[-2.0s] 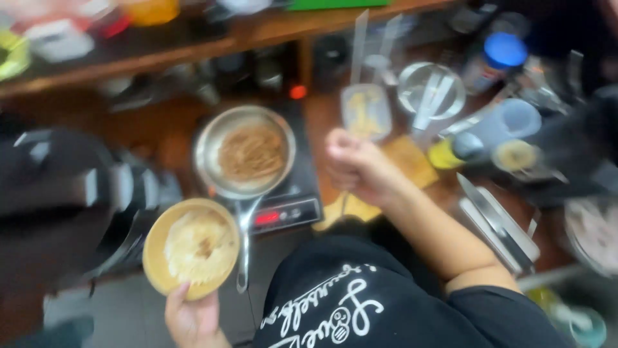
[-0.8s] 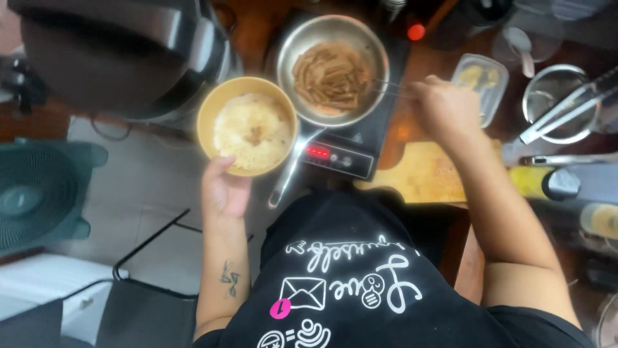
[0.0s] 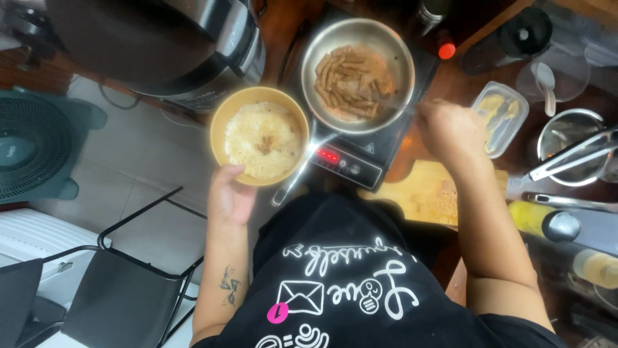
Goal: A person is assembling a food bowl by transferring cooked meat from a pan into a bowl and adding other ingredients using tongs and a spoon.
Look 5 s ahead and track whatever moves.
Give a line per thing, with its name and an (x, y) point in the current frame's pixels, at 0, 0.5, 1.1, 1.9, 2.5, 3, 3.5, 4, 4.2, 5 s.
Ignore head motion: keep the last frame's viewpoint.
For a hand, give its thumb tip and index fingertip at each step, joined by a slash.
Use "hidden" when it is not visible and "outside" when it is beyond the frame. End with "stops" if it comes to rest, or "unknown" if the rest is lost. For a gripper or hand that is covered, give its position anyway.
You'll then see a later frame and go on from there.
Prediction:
yellow paper bowl of rice: (259, 135) (249, 146) (250, 149) (258, 142) (294, 114) (294, 110) (311, 121) (286, 126) stops
long thin metal tweezer tongs: (410, 109) (406, 109) (436, 82) (428, 107) (427, 123) (426, 124) (397, 162) (417, 125) (425, 123) (436, 107)
cooked meat strip: hidden hidden hidden hidden hidden hidden hidden hidden (361, 101) (274, 145)
left hand: (247, 161)/(236, 136) (237, 171)/(226, 146) (236, 180)/(230, 151) (244, 173)/(239, 145) (254, 127)/(276, 109) (261, 126)/(259, 105) (274, 138)/(273, 110) (255, 142)/(246, 120) (255, 141)/(245, 121) (259, 144)/(247, 122)
right hand: (420, 118)/(424, 121) (416, 119)/(417, 120) (465, 113)/(453, 102) (461, 118)/(441, 112) (452, 134)/(437, 133) (454, 146)/(452, 133) (413, 168)/(406, 159) (452, 142)/(446, 148) (455, 143)/(458, 151) (472, 133)/(463, 130)

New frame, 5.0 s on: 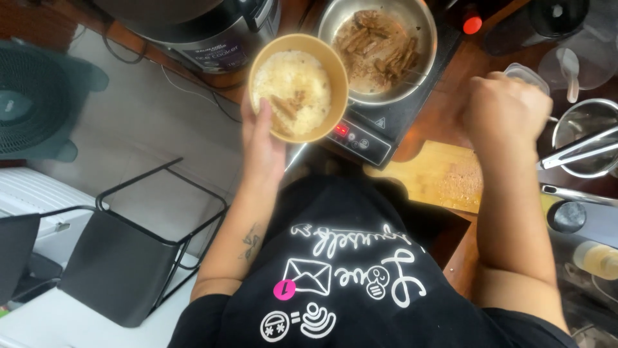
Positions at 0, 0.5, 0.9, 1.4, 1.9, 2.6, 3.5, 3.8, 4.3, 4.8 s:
yellow paper bowl of rice: (298, 88) (295, 85) (328, 83) (324, 80) (308, 78) (353, 109) (388, 267) (360, 251) (262, 145) (268, 113)
long thin metal tweezer tongs: (454, 82) (461, 84) (388, 119) (396, 113) (444, 81) outside outside outside (429, 153) (446, 63)
cooked meat strip: (283, 106) (281, 104) (302, 110) (301, 108) (289, 103) (325, 132) (327, 240) (327, 270) (240, 175) (246, 143)
left hand: (268, 103)/(257, 80) (266, 97)/(255, 75) (294, 95)/(284, 70) (291, 90)/(282, 66) (274, 90)/(270, 70) (329, 110)/(341, 74) (365, 281)/(377, 242) (328, 270)/(334, 222) (220, 149)/(226, 125) (230, 123)/(235, 100)
right hand: (489, 112)/(479, 108) (499, 96)/(498, 94) (419, 121)/(433, 126) (448, 107)/(440, 118) (471, 101)/(470, 85) outside outside outside (446, 191)/(451, 185) (464, 93)/(466, 82)

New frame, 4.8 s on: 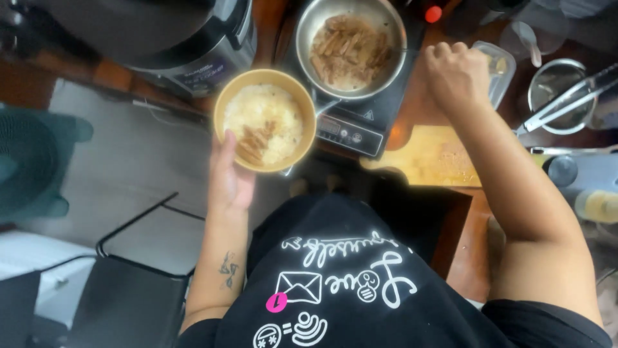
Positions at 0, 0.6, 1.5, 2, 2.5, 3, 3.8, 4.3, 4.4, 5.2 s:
yellow paper bowl of rice: (265, 121) (308, 93) (310, 96) (283, 106) (293, 96) (311, 92) (278, 102) (278, 106) (283, 103) (313, 83)
long thin metal tweezer tongs: (417, 53) (418, 93) (426, 40) (405, 30) (415, 55) (386, 98) (409, 44) (414, 52) (415, 79) (407, 110)
cooked meat strip: (248, 152) (287, 124) (294, 129) (269, 138) hidden hidden hidden hidden hidden hidden
left hand: (231, 134)/(231, 114) (280, 108)/(265, 86) (281, 113)/(269, 91) (254, 123)/(249, 105) (271, 113)/(251, 93) (281, 111)/(268, 86) (252, 122)/(242, 103) (254, 125)/(239, 105) (259, 122)/(242, 103) (283, 100)/(275, 78)
right hand: (439, 77)/(438, 66) (463, 85)/(456, 80) (468, 49)/(465, 41) (437, 30)/(431, 30) (464, 44)/(453, 45) (447, 81)/(463, 102) (436, 55)/(434, 52) (452, 50)/(454, 50) (448, 74)/(444, 71) (449, 104)/(457, 105)

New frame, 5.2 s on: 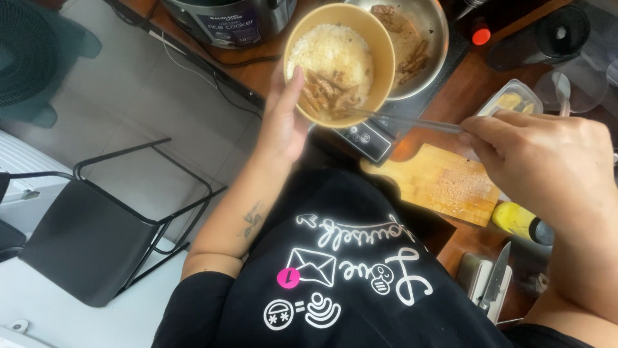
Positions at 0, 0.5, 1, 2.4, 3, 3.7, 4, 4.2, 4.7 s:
yellow paper bowl of rice: (339, 66) (342, 70) (339, 74) (307, 82) (327, 72) (331, 71) (317, 68) stops
long thin metal tweezer tongs: (425, 124) (428, 107) (447, 103) (461, 46) (421, 111) (436, 100) (479, 61) (464, 71) (423, 107)
left hand: (303, 74)/(301, 48) (306, 77)/(300, 50) (303, 82)/(299, 56) (271, 89)/(270, 68) (293, 83)/(286, 54) (293, 78)/(292, 51) (284, 78)/(279, 51) (274, 80)/(271, 60) (281, 81)/(274, 54)
right hand: (470, 130)/(477, 134) (486, 115)/(489, 112) (508, 131)/(509, 106) (502, 60)/(492, 62) (465, 109)/(475, 112) (481, 101)/(485, 93) (509, 72)/(521, 79) (495, 89)/(493, 97) (460, 110)/(463, 115)

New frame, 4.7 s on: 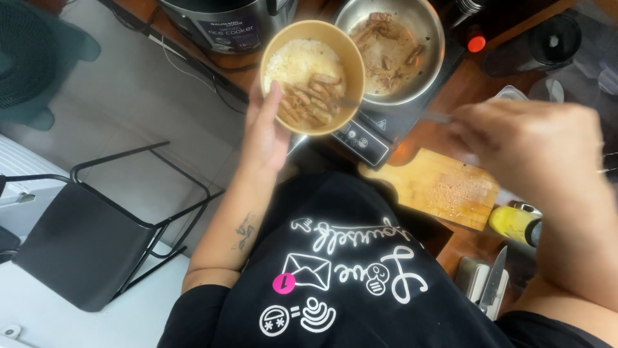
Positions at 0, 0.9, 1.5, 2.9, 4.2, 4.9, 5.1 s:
yellow paper bowl of rice: (313, 78) (308, 78) (317, 74) (299, 67) (290, 75) (311, 79) (302, 81)
long thin metal tweezer tongs: (420, 114) (467, 53) (421, 109) (444, 69) (444, 62) (417, 121) (451, 87)
left hand: (280, 87)/(274, 61) (275, 87)/(271, 64) (285, 86)/(276, 59) (269, 78)/(259, 53) (257, 86)/(250, 61) (277, 90)/(271, 62) (270, 91)/(263, 64)
right hand: (456, 117)/(459, 122) (506, 67)/(500, 62) (463, 113)/(464, 113) (482, 83)/(488, 92) (480, 73)/(476, 75) (450, 124)/(462, 133) (484, 86)/(479, 100)

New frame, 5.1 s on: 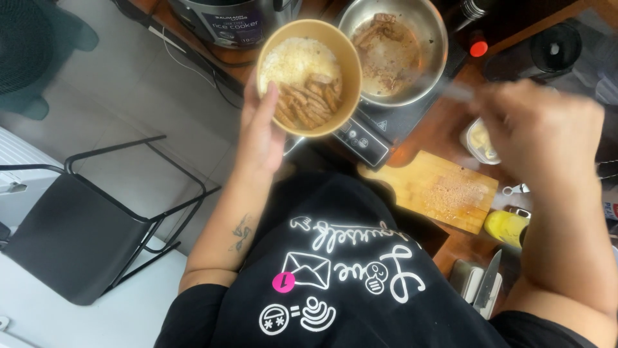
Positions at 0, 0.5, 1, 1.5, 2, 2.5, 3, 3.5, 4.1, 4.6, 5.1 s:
yellow paper bowl of rice: (309, 78) (293, 78) (317, 80) (318, 78) (316, 80) (295, 82) (308, 77) (313, 81) (316, 83) (326, 89) (307, 85)
long thin metal tweezer tongs: (457, 91) (451, 47) (446, 41) (450, 85) (462, 63) (450, 57) (406, 106) (415, 114) (419, 125) (393, 155) (456, 87)
left hand: (277, 88)/(270, 60) (261, 87)/(254, 61) (285, 87)/(276, 61) (290, 89)/(274, 65) (286, 92)/(273, 65) (265, 95)/(253, 70) (273, 86)/(270, 62) (273, 89)/(293, 76) (277, 93)/(283, 71) (285, 98)/(288, 66) (271, 95)/(274, 71)
right hand: (490, 91)/(485, 105) (480, 67)/(480, 63) (465, 59)/(468, 59) (489, 93)/(482, 95) (498, 81)/(506, 90) (478, 72)/(481, 78) (449, 122)/(444, 120) (464, 127)/(467, 142) (458, 137)/(465, 153) (439, 155)/(447, 191) (500, 105)/(495, 121)

